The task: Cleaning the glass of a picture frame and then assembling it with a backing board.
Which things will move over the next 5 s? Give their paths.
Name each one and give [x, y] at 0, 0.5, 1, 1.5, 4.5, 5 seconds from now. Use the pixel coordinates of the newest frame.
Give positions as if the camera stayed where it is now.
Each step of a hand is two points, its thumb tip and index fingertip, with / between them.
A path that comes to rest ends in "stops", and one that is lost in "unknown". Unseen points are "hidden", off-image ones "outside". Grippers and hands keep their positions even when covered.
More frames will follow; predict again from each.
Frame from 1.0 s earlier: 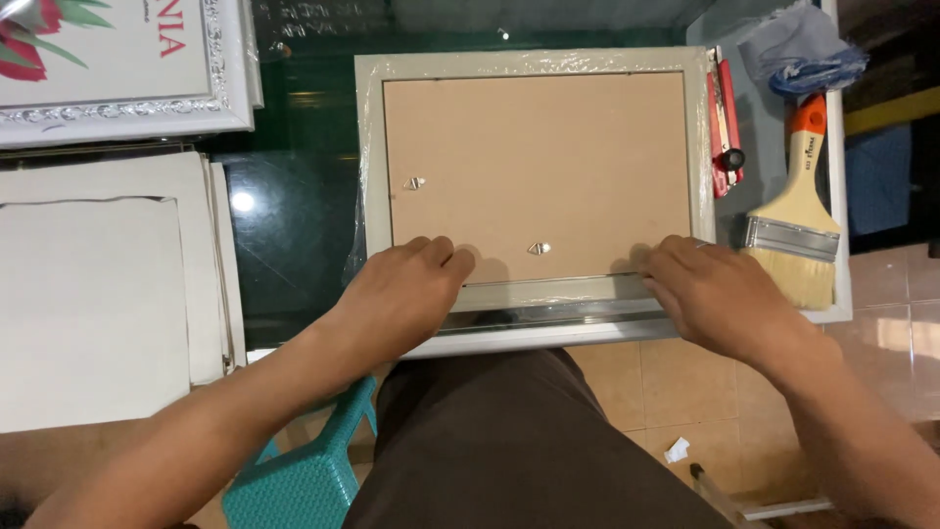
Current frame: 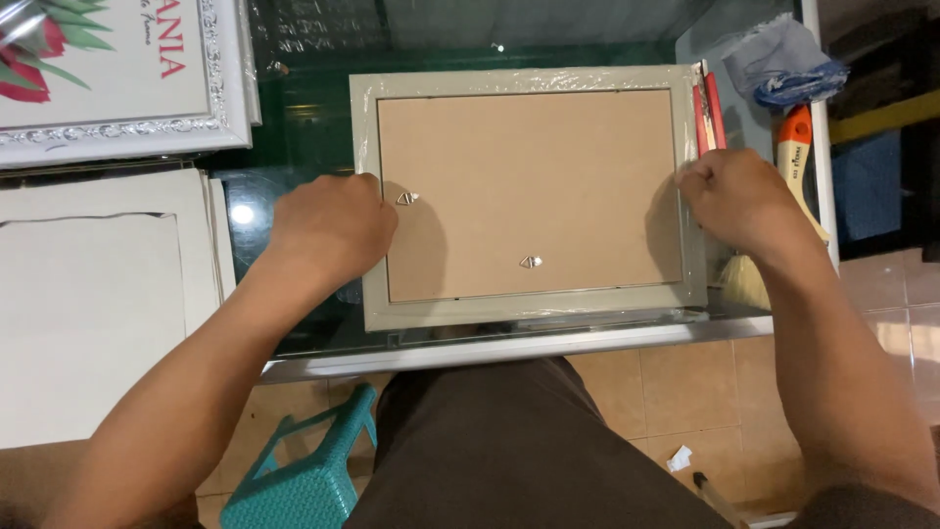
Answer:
white ornate picture frame with tulip print and brown backing board: [530, 195] [530, 195] [530, 195] [530, 195] [537, 331] [468, 299]
left hand: [375, 209]/[362, 225] [385, 196]/[381, 212] [424, 82]/[413, 97] [387, 130]/[361, 117] [255, 318]/[243, 302] [291, 256]/[288, 205]
right hand: [693, 184]/[691, 198] [675, 175]/[685, 179] [635, 87]/[632, 81] [664, 133]/[705, 117] unknown

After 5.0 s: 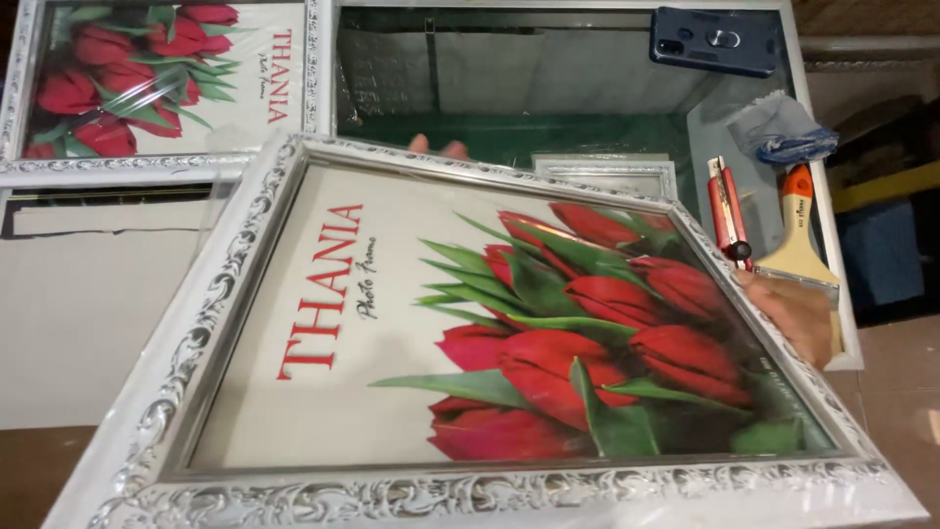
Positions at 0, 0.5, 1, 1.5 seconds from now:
white ornate picture frame with tulip print and brown backing board: [492, 316] [483, 80] [408, 86] [218, 91]
left hand: [353, 261]/[354, 223] [420, 209]/[390, 250] [318, 170]/[299, 137] [84, 32]/[74, 48]

